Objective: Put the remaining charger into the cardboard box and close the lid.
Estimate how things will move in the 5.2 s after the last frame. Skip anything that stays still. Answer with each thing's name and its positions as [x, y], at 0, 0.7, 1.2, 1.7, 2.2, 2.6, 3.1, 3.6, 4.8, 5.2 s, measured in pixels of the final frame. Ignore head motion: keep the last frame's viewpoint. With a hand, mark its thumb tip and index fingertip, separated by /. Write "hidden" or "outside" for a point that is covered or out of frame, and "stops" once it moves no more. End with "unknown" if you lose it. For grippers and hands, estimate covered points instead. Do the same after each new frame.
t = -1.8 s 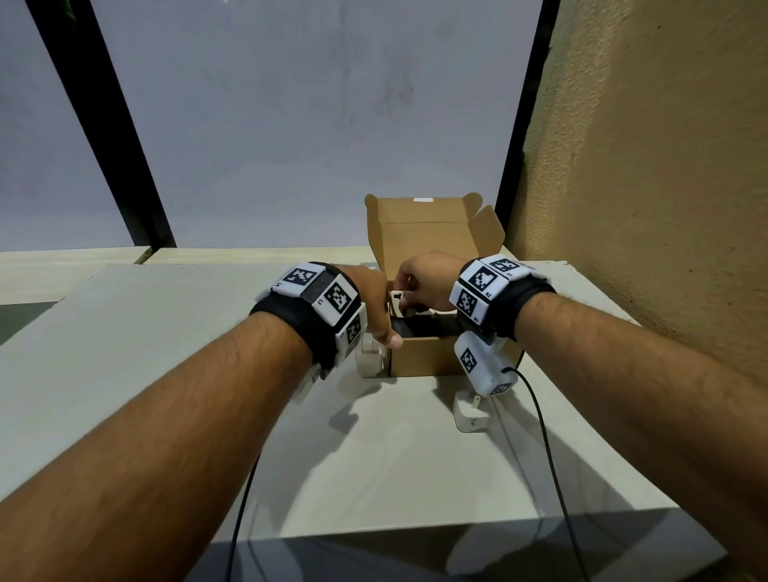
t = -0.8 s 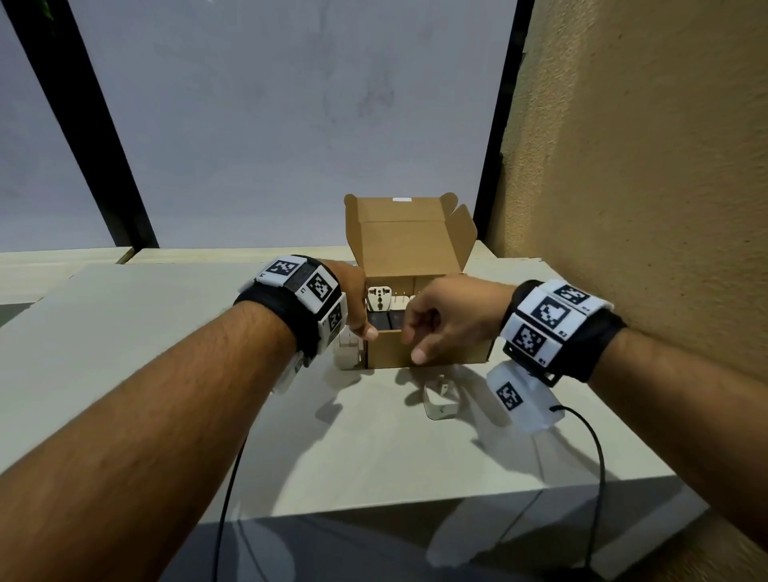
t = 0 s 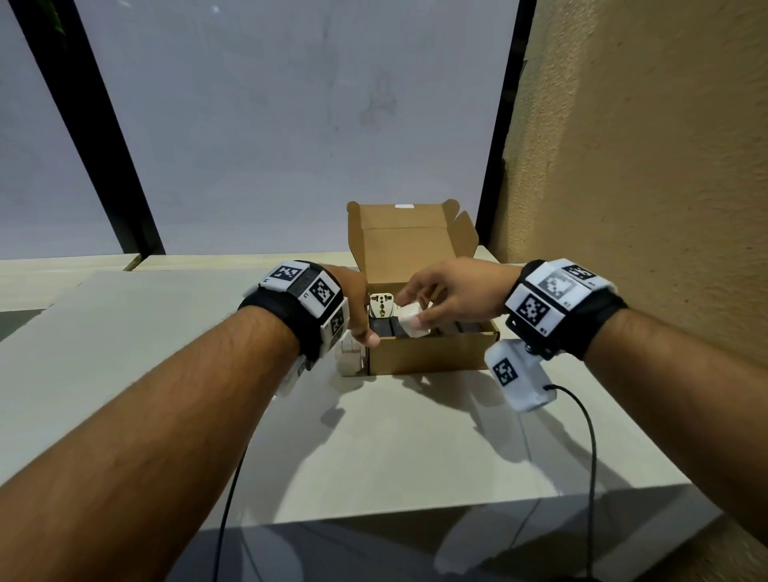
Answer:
white plug adapter: [412, 319] [427, 282] [413, 283] [407, 303] stops
white plug adapter: [350, 358] [350, 358] [350, 358] [350, 358] [350, 358] [350, 358] [357, 382] [391, 392] [444, 288] [435, 302]
right hand: [408, 323]/[395, 305] [411, 294]/[411, 273] [416, 295]/[397, 274] [418, 295]/[397, 286] [411, 305]/[397, 292] [371, 398]/[349, 383] [380, 401]/[342, 366] [396, 416]/[367, 384] [448, 286]/[436, 271] [441, 297]/[426, 287]

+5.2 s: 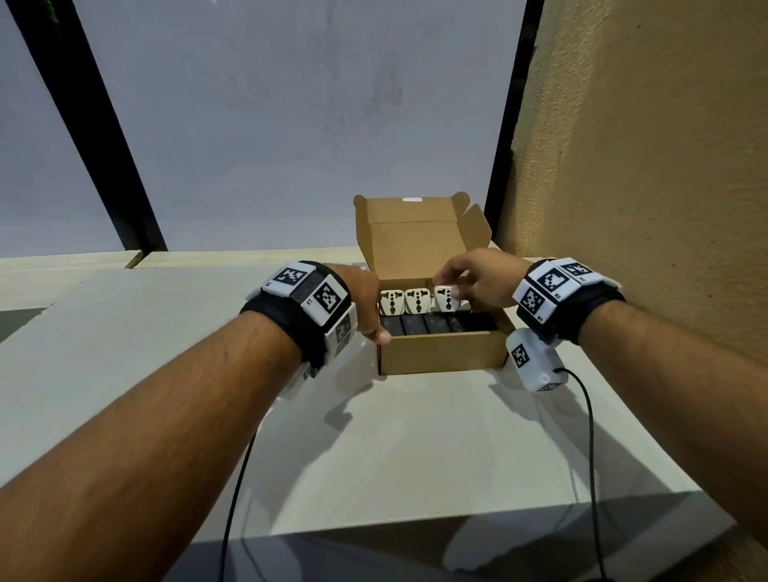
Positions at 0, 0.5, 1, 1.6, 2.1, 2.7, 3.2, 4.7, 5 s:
left hand: [390, 340]/[370, 311] [391, 339]/[373, 310] [392, 333]/[379, 294] [372, 251]/[355, 226] [365, 255]/[341, 213] [369, 254]/[389, 271] [396, 298]/[382, 297] [398, 317]/[393, 331] [393, 337]/[374, 345]
right hand: [453, 294]/[437, 283] [448, 293]/[430, 285] [452, 284]/[440, 273] [473, 245]/[477, 219] [492, 255]/[503, 208] [536, 278]/[503, 276] [489, 304]/[500, 310] [498, 324]/[499, 325] [497, 328]/[493, 320]

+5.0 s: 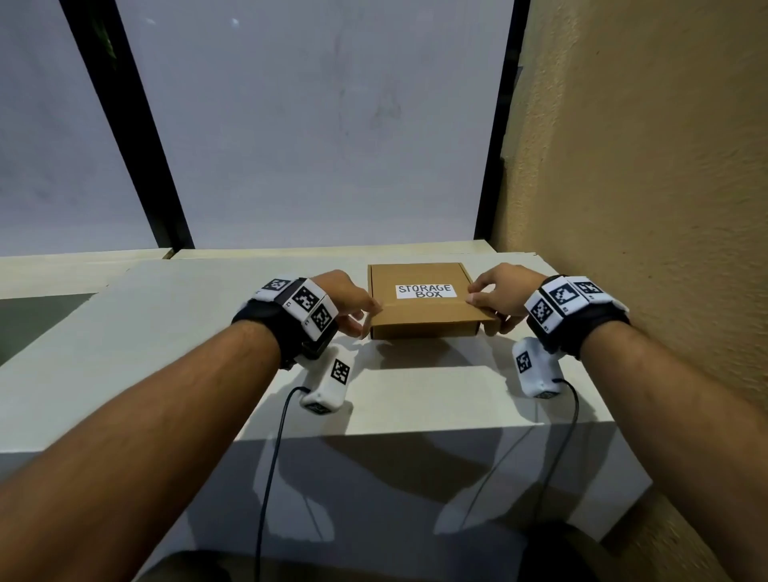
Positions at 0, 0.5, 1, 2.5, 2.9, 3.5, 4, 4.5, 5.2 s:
left hand: [382, 304]/[368, 312] [382, 310]/[375, 326] [382, 311]/[365, 329] [385, 345]/[368, 323] [381, 328]/[371, 311] [377, 327]/[372, 315] [390, 336]/[374, 313] [391, 347]/[376, 312] [386, 337]/[375, 305]
right hand: [467, 298]/[466, 294] [468, 299]/[468, 296] [469, 300]/[471, 294] [472, 338]/[460, 288] [479, 328]/[459, 287] [477, 329]/[460, 290] [474, 338]/[461, 287] [469, 334]/[455, 280] [468, 332]/[452, 282]

